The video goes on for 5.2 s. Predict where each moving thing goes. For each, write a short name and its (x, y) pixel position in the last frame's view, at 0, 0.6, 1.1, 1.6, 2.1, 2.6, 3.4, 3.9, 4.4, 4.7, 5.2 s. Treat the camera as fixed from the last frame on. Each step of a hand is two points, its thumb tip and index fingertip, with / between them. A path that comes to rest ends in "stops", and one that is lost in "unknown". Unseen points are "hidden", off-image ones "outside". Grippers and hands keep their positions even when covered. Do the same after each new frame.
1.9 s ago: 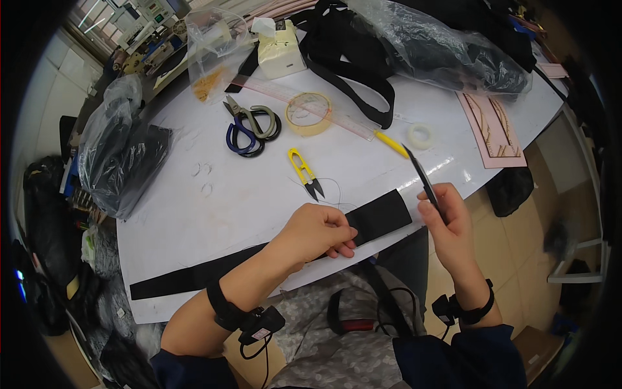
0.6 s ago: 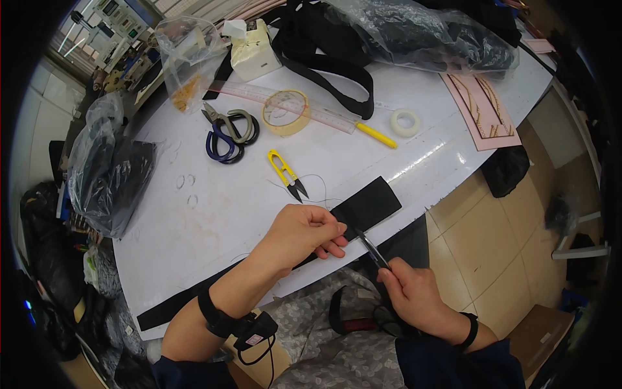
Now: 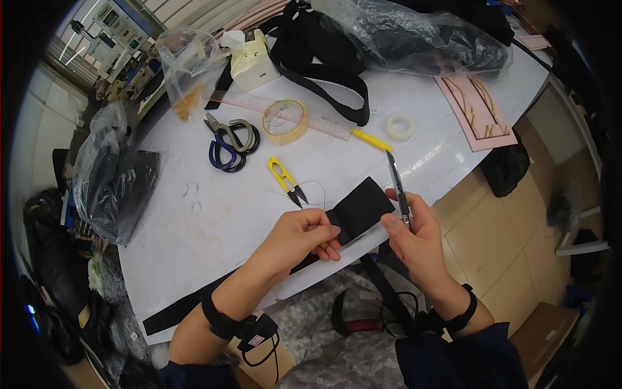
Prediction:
slim metal utility knife: (400, 192) (387, 166) (402, 255) (385, 257) (385, 257) (388, 257) (372, 239) (372, 242) (369, 243) (400, 192) (370, 176)
left hand: (338, 229)/(334, 238) (344, 246)/(334, 260) (348, 232)/(344, 247) (347, 234)/(343, 247) (345, 234)/(343, 247) (344, 234)/(341, 247) (346, 236)/(345, 248) (347, 236)/(347, 247) (348, 238)/(348, 251) (346, 238)/(346, 250) (347, 230)/(343, 247)
right hand: (386, 217)/(385, 213) (382, 197)/(375, 207) (404, 268)/(406, 266) (383, 267)/(397, 269) (384, 267)/(400, 272) (387, 269)/(402, 272) (374, 249)/(389, 252) (374, 253)/(388, 254) (371, 254)/(385, 256) (383, 218)/(389, 203) (361, 212)/(365, 219)

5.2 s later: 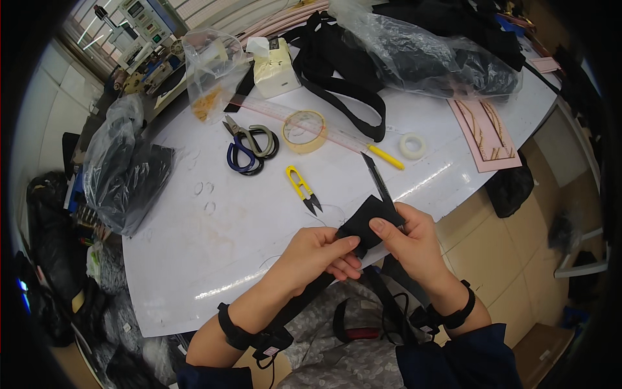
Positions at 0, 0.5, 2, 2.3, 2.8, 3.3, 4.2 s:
long black fabric strip: (352, 231) (349, 243) (357, 242) (356, 243) (358, 246) stops
slim metal utility knife: (382, 189) (424, 176) (388, 219) (365, 215) (430, 160) (397, 271) (412, 266)
left hand: (357, 239)/(352, 255) (348, 245)/(350, 257) (352, 248)/(352, 260) (353, 249)/(354, 256) (347, 255)/(344, 266) (348, 255)/(344, 266) (346, 258)/(349, 264)
right hand: (371, 221)/(374, 228) (413, 193)/(418, 192) (381, 244)/(394, 228) (369, 232)/(379, 218) (435, 170)/(438, 166) (402, 279)/(401, 273) (414, 278)/(415, 274)

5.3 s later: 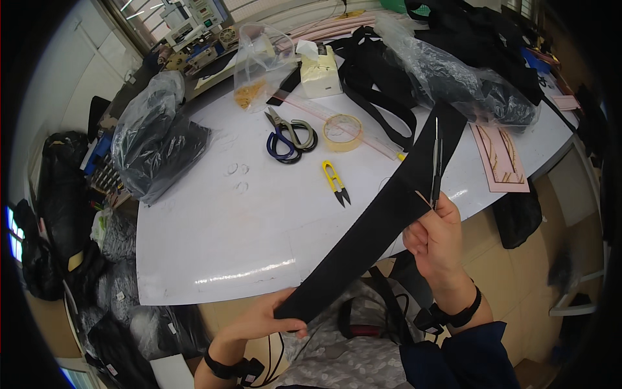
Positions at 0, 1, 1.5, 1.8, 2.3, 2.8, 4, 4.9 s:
long black fabric strip: (377, 226) (350, 241) (416, 219) (417, 223) (416, 222) (414, 224) (410, 222) (396, 220)
slim metal utility knife: (436, 170) (439, 204) (429, 212) (438, 215) (431, 263) (426, 267) (430, 262) (461, 244)
left hand: (306, 320)/(310, 311) (301, 259)/(317, 236) (400, 237)/(418, 229) (400, 237)/(411, 229) (400, 236)/(411, 229) (396, 241)/(407, 233) (390, 242)/(405, 231) (388, 241)/(392, 229)
right hand: (412, 198)/(411, 202) (429, 224)/(435, 234) (420, 227)/(419, 234) (432, 227)/(432, 238) (434, 276)/(431, 288) (427, 279)/(433, 291) (429, 279)/(420, 277) (483, 234)/(456, 233)

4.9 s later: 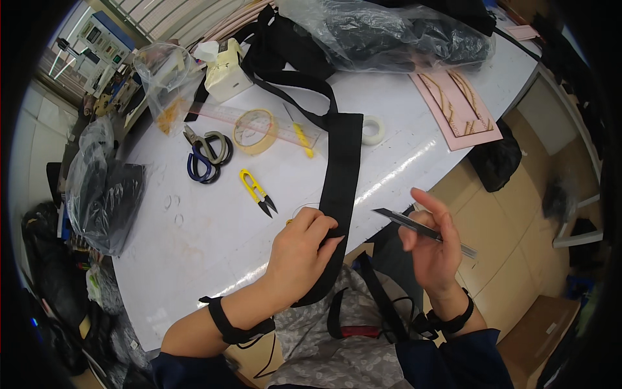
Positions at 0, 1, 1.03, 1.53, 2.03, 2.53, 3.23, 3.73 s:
long black fabric strip: (337, 216) (339, 220) (340, 220) (340, 219) (341, 218) (342, 219) (345, 223) (343, 228)
slim metal utility knife: (423, 230) (393, 266) (394, 266) (393, 268) (390, 271) (385, 242) (379, 240) (381, 236)
left hand: (335, 241)/(334, 228) (324, 245)/(328, 241) (324, 246)/(328, 241) (319, 253)/(324, 249) (316, 251)/(320, 249) (325, 248)/(337, 236) (333, 248)/(339, 239) (330, 266)/(337, 249)
right hand: (450, 212)/(413, 217) (377, 261)/(373, 247) (377, 262)/(374, 248) (376, 265)/(374, 251) (374, 269)/(370, 254) (365, 246)/(372, 219) (356, 239)/(369, 216) (362, 230)/(372, 213)

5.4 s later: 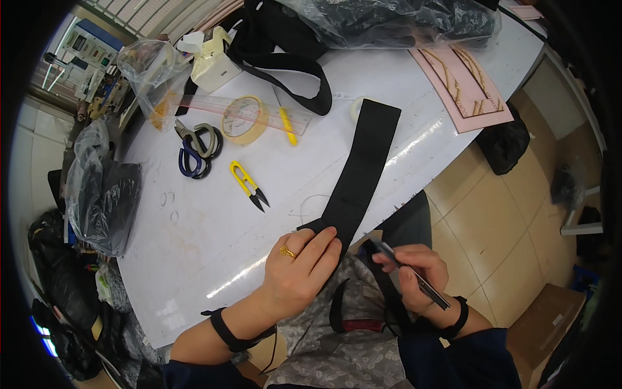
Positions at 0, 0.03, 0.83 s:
slim metal utility knife: (411, 275) (409, 265) (376, 259)
right hand: (387, 272)/(393, 253) (392, 269)/(402, 245) (354, 250)/(352, 236)

